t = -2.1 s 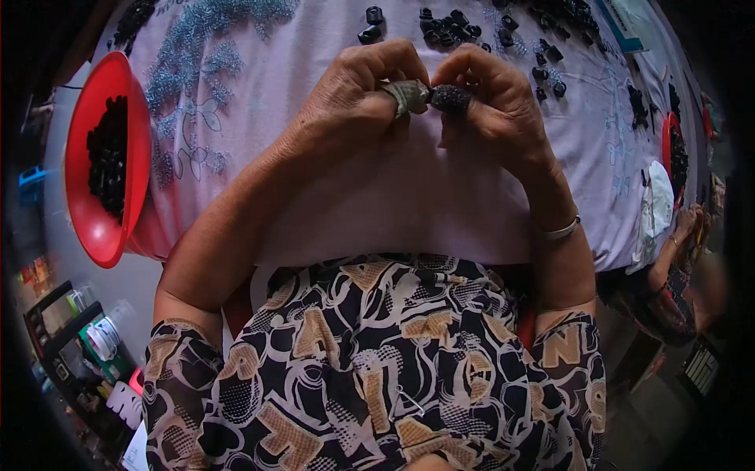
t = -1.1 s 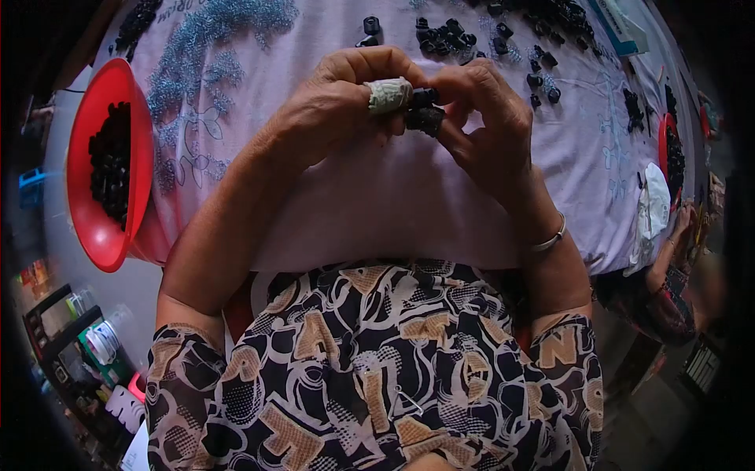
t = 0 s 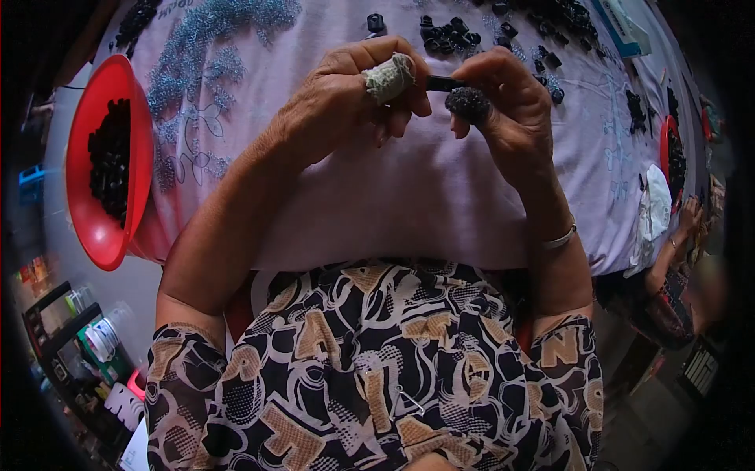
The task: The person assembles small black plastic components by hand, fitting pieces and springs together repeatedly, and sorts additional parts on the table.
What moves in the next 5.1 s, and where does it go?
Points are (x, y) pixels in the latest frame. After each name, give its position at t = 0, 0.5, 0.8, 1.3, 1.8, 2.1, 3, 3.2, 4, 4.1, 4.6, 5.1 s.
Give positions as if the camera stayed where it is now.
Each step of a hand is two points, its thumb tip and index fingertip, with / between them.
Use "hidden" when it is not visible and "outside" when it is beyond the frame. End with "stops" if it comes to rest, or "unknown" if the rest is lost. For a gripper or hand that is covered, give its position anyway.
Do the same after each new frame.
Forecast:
black plastic cord-lock housing: (434, 82) (436, 84) (437, 86) (440, 89) hidden hidden hidden hidden hidden hidden hidden (422, 101)
left hand: (414, 65)/(430, 83) (424, 72)/(434, 108) (428, 90)/(428, 123) (420, 68)/(419, 96) (425, 88)/(416, 115) (417, 81)/(416, 100) (409, 106)/(430, 77) (420, 103)/(422, 81) (426, 98)/(424, 85) (433, 90)/(424, 88) (424, 87)/(418, 109) (411, 87)/(417, 117)
right hand: (460, 96)/(456, 79) (457, 95)/(446, 87) (450, 100)/(441, 110) (480, 91)/(456, 104) (451, 93)/(442, 115) (452, 84)/(438, 116) (462, 90)/(422, 114) (449, 88)/(433, 120) (458, 80)/(437, 108) (459, 78)/(438, 108) (446, 77)/(433, 106) (437, 102)/(434, 86)

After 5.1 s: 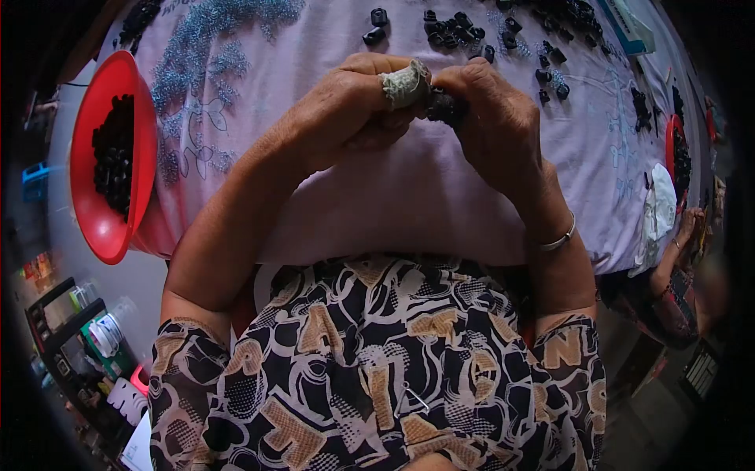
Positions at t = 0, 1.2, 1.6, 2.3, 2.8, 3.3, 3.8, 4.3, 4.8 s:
black plastic cord-lock housing: (427, 94) (440, 74) (448, 91) outside hidden hidden hidden hidden hidden
left hand: (416, 80)/(422, 110) (414, 76)/(433, 95) (426, 91)/(440, 113) outside/(357, 445) unknown
right hand: (442, 96)/(439, 79) (502, 66)/(484, 54) (468, 81)/(453, 79) (620, 182)/(559, 162) (530, 226)/(526, 228) (542, 217)/(530, 215) (535, 216)/(527, 214) stops

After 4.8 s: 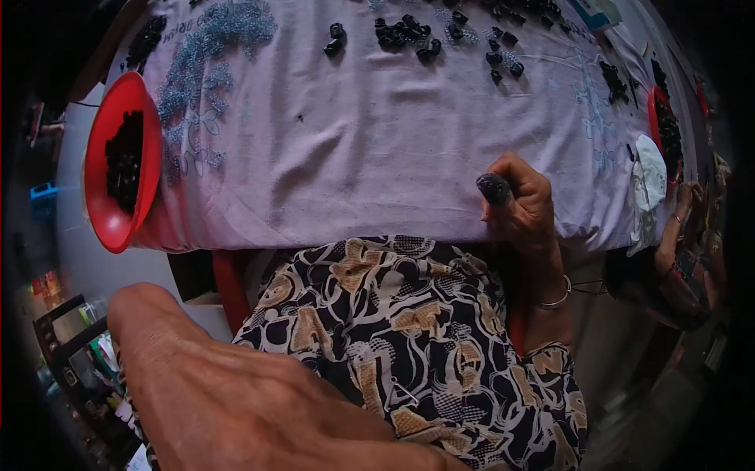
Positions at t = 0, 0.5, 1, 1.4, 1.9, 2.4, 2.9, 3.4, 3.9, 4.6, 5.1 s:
black plastic cord-lock housing: hidden hidden hidden hidden hidden hidden hidden hidden (358, 70) (336, 78) (340, 81)
small metal coil spring: hidden hidden hidden hidden hidden hidden hidden hidden (365, 77) (350, 89) (359, 92)
right hand: (488, 183)/(487, 187) (489, 186)/(488, 188) (489, 184)/(490, 189) (492, 184)/(489, 193) (489, 187)/(488, 189) (489, 185)/(491, 189) (487, 187)/(489, 195) (486, 176)/(487, 186) (514, 264)/(450, 246) (457, 27)/(433, 42) outside

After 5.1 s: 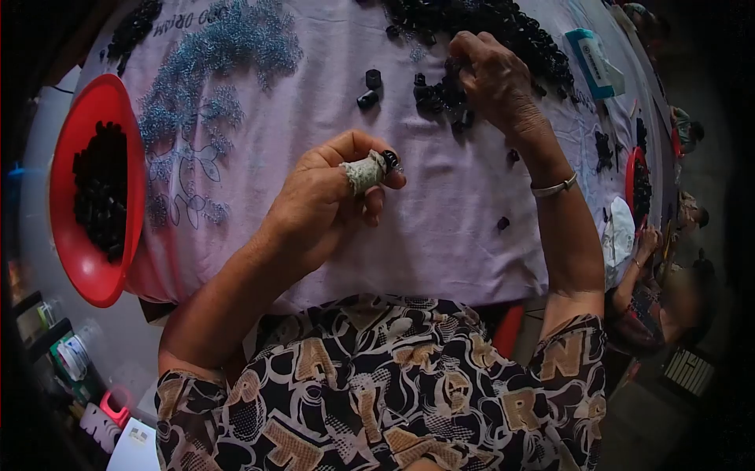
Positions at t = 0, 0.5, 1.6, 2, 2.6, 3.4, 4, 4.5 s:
black plastic cord-lock housing: (388, 159) (398, 165) (408, 172) (414, 185) (408, 178) (411, 180) (407, 174) (412, 180)
small black plastic plunger: (503, 223) (503, 223) (503, 223) (503, 223) (503, 223) (511, 223) (428, 179) (437, 176)
small metal coil spring: (398, 167) (406, 169) (413, 172) (422, 208) stops
small metal coil spring: hidden (462, 120) (422, 180) (426, 185) hidden hidden hidden hidden
left hand: (375, 163)/(386, 154) (388, 166)/(398, 160) (398, 178)/(408, 174) (395, 197)/(416, 179) (387, 190)/(407, 177) (398, 180)/(408, 176) (389, 179)/(408, 168) (403, 187)/(415, 174)
right hand: (472, 60)/(461, 49) (482, 117)/(471, 98) (429, 189)/(430, 161) (438, 188)/(433, 178) (511, 165)/(491, 155) (517, 220)/(512, 207) (449, 178)/(425, 159) (455, 183)/(453, 162)

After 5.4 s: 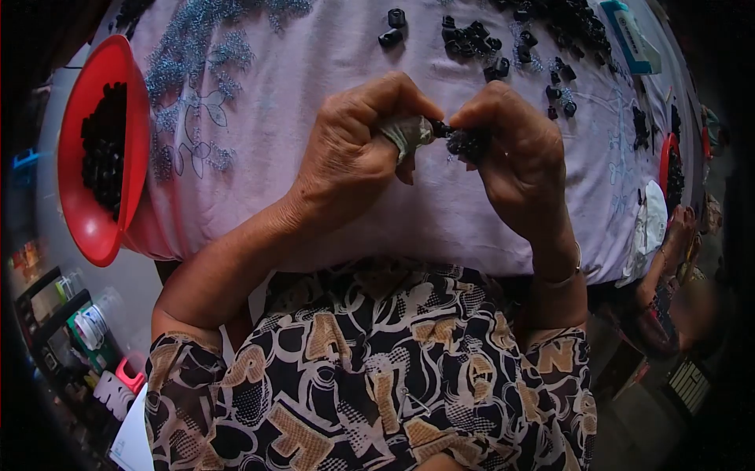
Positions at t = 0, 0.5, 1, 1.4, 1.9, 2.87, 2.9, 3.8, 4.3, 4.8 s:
black plastic cord-lock housing: (436, 127) (429, 121) (436, 114) (430, 125) (427, 111) (426, 121) (426, 121) (430, 119) (430, 129) (431, 132)
small black plastic plunger: (448, 131) (439, 124) (447, 116) (438, 130) (436, 115) (435, 124) (436, 125) (440, 123) (438, 134) (440, 134)
left hand: (397, 133)/(434, 124) (404, 123)/(430, 117) (416, 120)/(435, 114) (398, 136)/(418, 124) (404, 126)/(419, 116) (396, 131)/(417, 115) (394, 134)/(414, 115) (386, 138)/(419, 116) (411, 126)/(423, 126) (389, 141)/(422, 128)
right hand: (483, 133)/(459, 125) (463, 138)/(453, 121) (459, 116)/(459, 113) (455, 143)/(456, 126) (454, 133)/(452, 116) (446, 130)/(446, 120) (446, 131)/(446, 121) (454, 135)/(453, 112) stops

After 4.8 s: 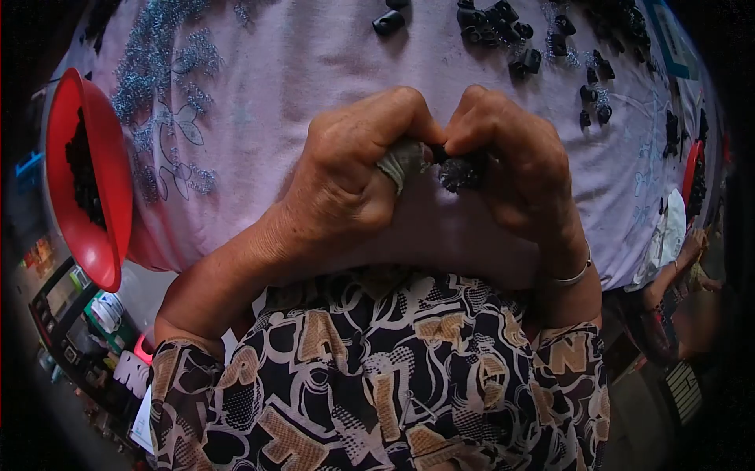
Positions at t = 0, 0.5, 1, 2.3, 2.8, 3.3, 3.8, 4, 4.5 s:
black plastic cord-lock housing: (436, 153) (442, 142) (437, 148) (36, 191) hidden hidden hidden hidden hidden
black plastic cord-lock housing: (388, 22) (388, 22) (388, 22) (388, 22) (388, 22) (393, 23) (421, 56) (421, 125) (406, 124)
left hand: (385, 162)/(426, 148) (424, 136)/(431, 123) (410, 145)/(421, 142) (39, 215)/(30, 197) (290, 117)/(338, 93) outside (407, 75)/(413, 58) (407, 149)/(426, 125) (379, 154)/(428, 111)
right hand: (469, 155)/(463, 149) (480, 152)/(466, 138) (465, 155)/(456, 146) (609, 95)/(608, 83) (489, 160)/(473, 156) (491, 162)/(484, 160) (484, 174)/(490, 173) (490, 162)/(499, 162) (488, 168)/(490, 165)

